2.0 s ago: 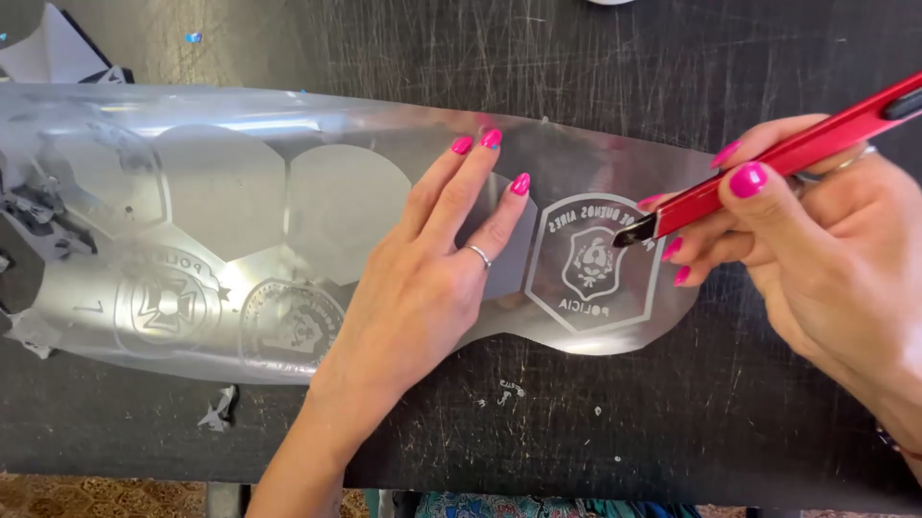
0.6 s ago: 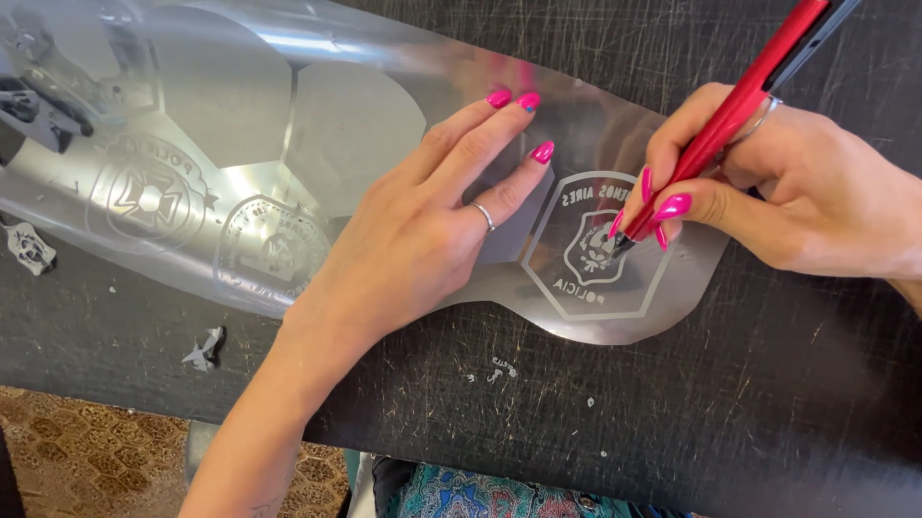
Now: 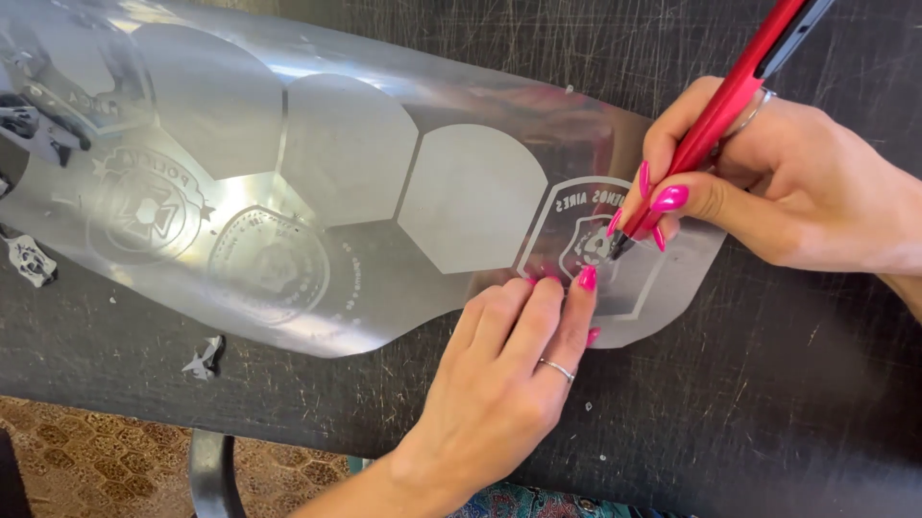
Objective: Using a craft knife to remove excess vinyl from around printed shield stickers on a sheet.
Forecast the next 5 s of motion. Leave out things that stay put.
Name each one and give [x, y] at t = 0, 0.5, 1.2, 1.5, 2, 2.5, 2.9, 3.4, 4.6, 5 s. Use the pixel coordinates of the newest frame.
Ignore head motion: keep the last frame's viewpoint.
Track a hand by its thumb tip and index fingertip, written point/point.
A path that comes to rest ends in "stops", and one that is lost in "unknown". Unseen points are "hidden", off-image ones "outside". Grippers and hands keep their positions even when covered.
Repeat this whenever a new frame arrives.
red craft knife: [723, 112] [709, 124] [719, 113] [723, 110] [810, 58] outside [863, 242] [750, 219] outside [857, 210]
clear sheet with gray shield stickers: [324, 180] [328, 182] [334, 175] [336, 171] [355, 187] [344, 208] [339, 215] [366, 200] [402, 216] [401, 222]
left hand: [581, 311]/[580, 287] [590, 302]/[582, 293] [588, 300]/[590, 288] [588, 297]/[591, 281] [608, 315]/[603, 268] [635, 337]/[612, 301] [590, 325]/[607, 253] [586, 323]/[589, 286] [728, 439]/[670, 437] outside/[626, 484]
right hand: [663, 184]/[650, 185] [645, 199]/[654, 233] [650, 192]/[655, 222] [658, 186]/[657, 208] [727, 118]/[716, 126] [847, 151]/[853, 145] [835, 224]/[835, 206] [791, 231]/[710, 254] [860, 198]/[844, 195] [843, 190]/[842, 184]

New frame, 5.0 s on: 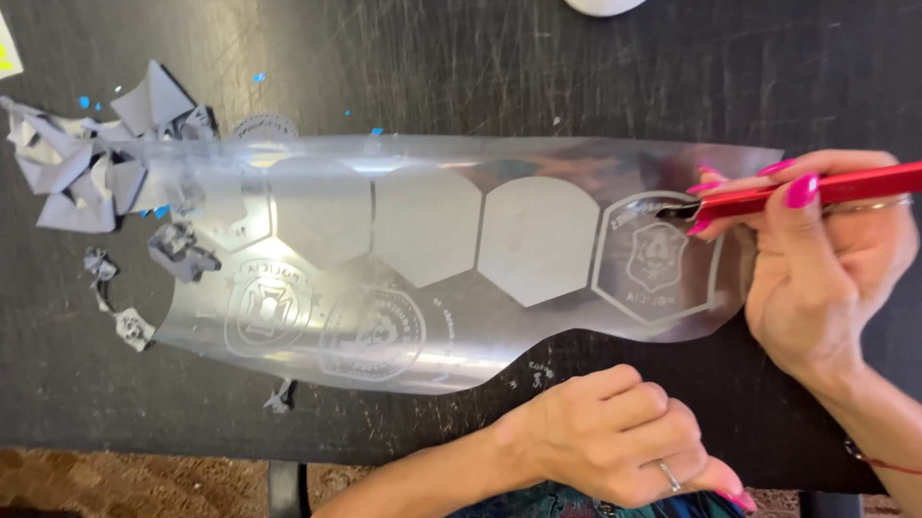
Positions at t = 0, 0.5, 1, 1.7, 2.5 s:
red craft knife: [807, 191] [770, 198] [685, 151] [628, 97] [595, 124]
clear sheet with gray shield stickers: [432, 259] [451, 245] [418, 246] [434, 233] [433, 234]
left hand: [756, 491]/[660, 454] [476, 327]/[471, 303] [453, 313]/[470, 287] [456, 304]/[457, 281] [435, 313]/[458, 237]
right hand: [790, 177]/[790, 172] [799, 172]/[783, 171] [613, 215]/[590, 224] [563, 138]/[560, 167] [595, 104]/[588, 98]

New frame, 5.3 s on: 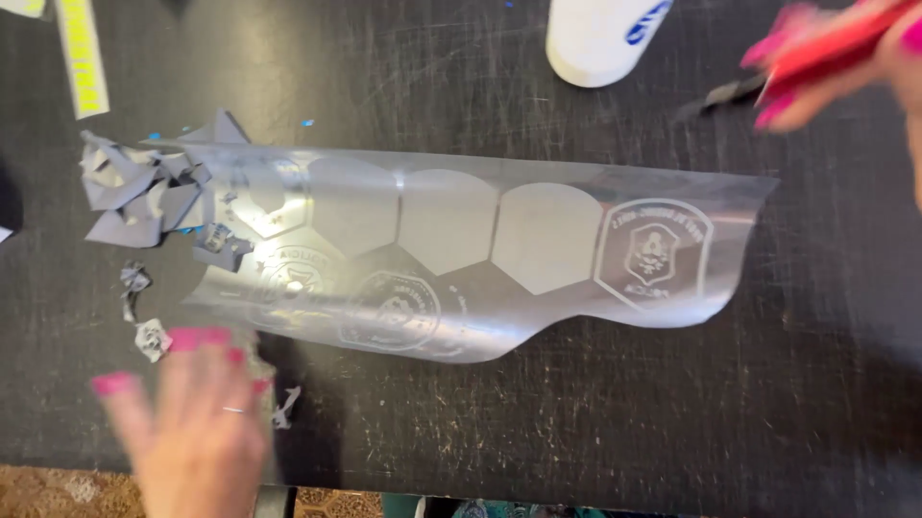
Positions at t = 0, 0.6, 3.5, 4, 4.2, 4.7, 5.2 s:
red craft knife: [821, 55] [667, 176] [811, 195] [809, 184] [807, 176] [797, 133] [773, 267]
clear sheet with gray shield stickers: [461, 256] [540, 243] [709, 180] stops
crumpled gray vinyl scrap: [220, 246] [220, 246] [530, 379] [281, 266] stops
left hand: [259, 382]/[244, 362] [315, 355]/[325, 341] [526, 412]/[520, 412] [533, 267]/[530, 200] [569, 206]/[554, 132] [480, 258]/[428, 174] [499, 193]/[547, 142]
right hand: [919, 226]/[773, 135] [643, 195]/[617, 201] [795, 237]/[790, 224] unknown

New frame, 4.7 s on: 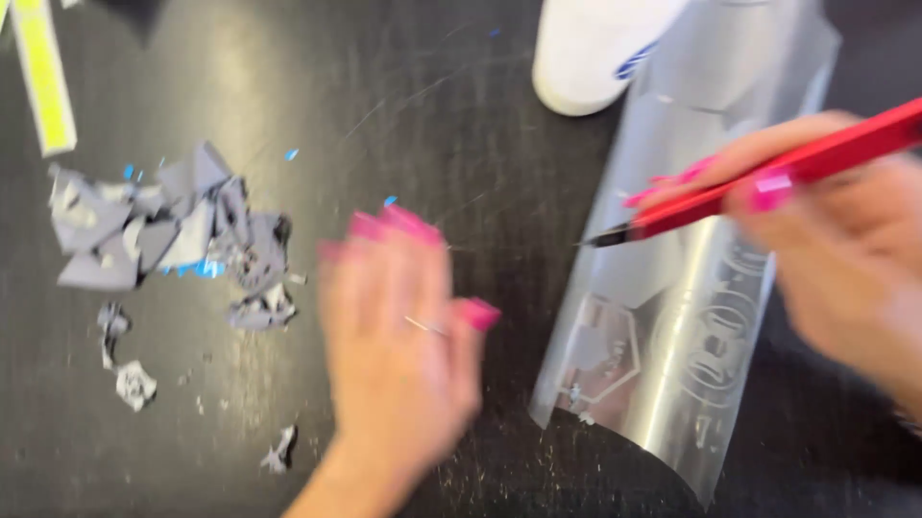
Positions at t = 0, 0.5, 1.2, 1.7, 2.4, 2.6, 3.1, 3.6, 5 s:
red craft knife: [778, 176] [763, 315] [839, 226] [806, 237] [678, 266] [672, 267] [674, 270] [666, 288] [670, 276]
clear sheet with gray shield stickers: [699, 216] [672, 216] [634, 255] [648, 259] [638, 253] [633, 251] [641, 241] stops
left hand: [471, 304]/[413, 223] [485, 229]/[531, 175] [470, 336]/[468, 298] [388, 336]/[361, 284] [412, 358]/[373, 316] [412, 359]/[373, 316] [563, 371]/[541, 327] [548, 353]/[541, 343] [459, 436]/[457, 412]
right hand: [746, 183]/[718, 173] [714, 267]/[730, 259] [857, 224]/[844, 176] [756, 233]/[747, 200] [615, 282]/[632, 274] [607, 288]/[622, 279] [607, 293]/[625, 282] [604, 307]/[616, 309] [626, 287]/[628, 278]

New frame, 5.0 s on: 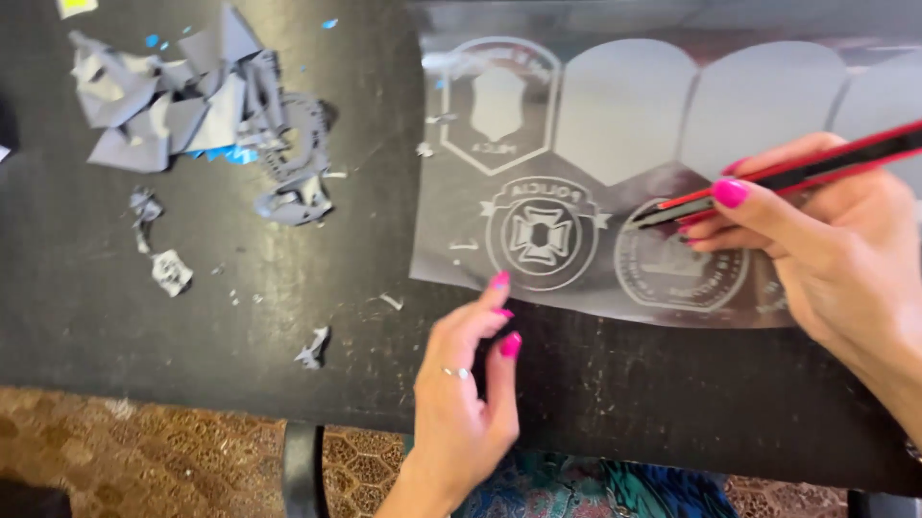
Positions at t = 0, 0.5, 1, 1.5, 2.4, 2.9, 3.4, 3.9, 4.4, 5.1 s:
red craft knife: [785, 178] [772, 183] [781, 182] [800, 182] [789, 192] [798, 186] [820, 170] outside outside [860, 269]
clear sheet with gray shield stickers: [735, 151] [710, 154] [721, 152] [748, 145] [731, 151] [741, 144] [777, 150] [750, 162] [747, 168] [739, 168]
left hand: [508, 342]/[507, 316] [518, 326]/[512, 286] [413, 281]/[343, 235] [480, 173]/[452, 86] [446, 278]/[470, 209] [339, 312]/[359, 225] [655, 388]/[670, 339] [681, 403]/[666, 323] [700, 405]/[677, 314] [677, 404]/[661, 325]
right hand: [723, 192]/[726, 182] [723, 187]/[737, 180] [721, 186]/[734, 187] [721, 197]/[721, 220] [714, 205]/[714, 213] [723, 198]/[724, 203] [757, 184]/[760, 175] outside outside [769, 274]/[788, 275]

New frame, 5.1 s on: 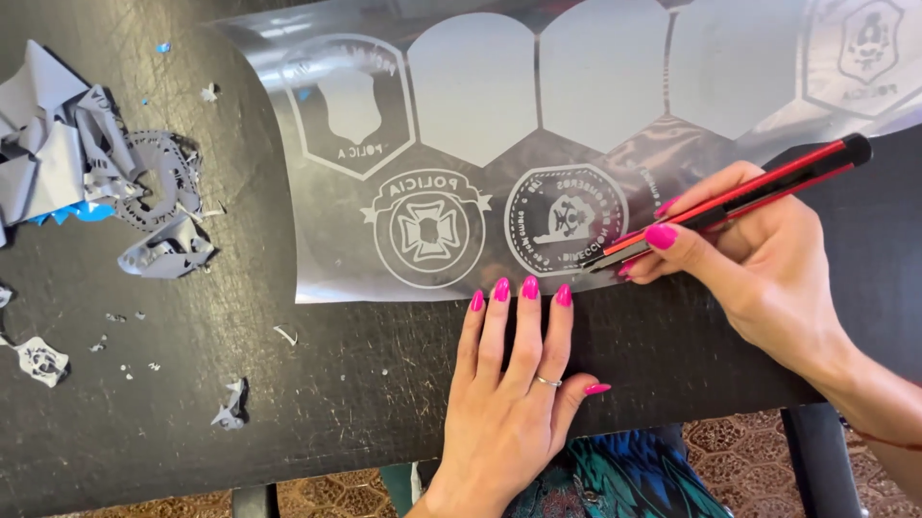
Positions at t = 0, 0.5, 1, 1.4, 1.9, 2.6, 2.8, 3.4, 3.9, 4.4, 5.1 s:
red craft knife: [728, 206] [720, 210] [719, 209] [716, 211] [747, 226] [710, 261] [708, 264] [709, 263] [719, 236] [697, 215] [694, 216]
clear sheet with gray shield stickers: [605, 129] [605, 130] [602, 126] [600, 126] [596, 124] [579, 117] stops
left hand: [600, 372]/[567, 299] [604, 366]/[570, 292] [599, 366]/[566, 297] [598, 366]/[562, 295] [595, 367]/[553, 295] [569, 352]/[528, 282] [545, 332]/[528, 269] [528, 349]/[531, 283] unknown
right hand: [654, 228]/[671, 224] [645, 237]/[660, 233] [645, 233]/[657, 237] [644, 236]/[654, 242] [677, 251]/[696, 229] [648, 275]/[672, 270] [649, 276]/[671, 271] [646, 277]/[666, 270] [677, 245]/[690, 242] [648, 218]/[669, 220] [640, 211]/[665, 219]

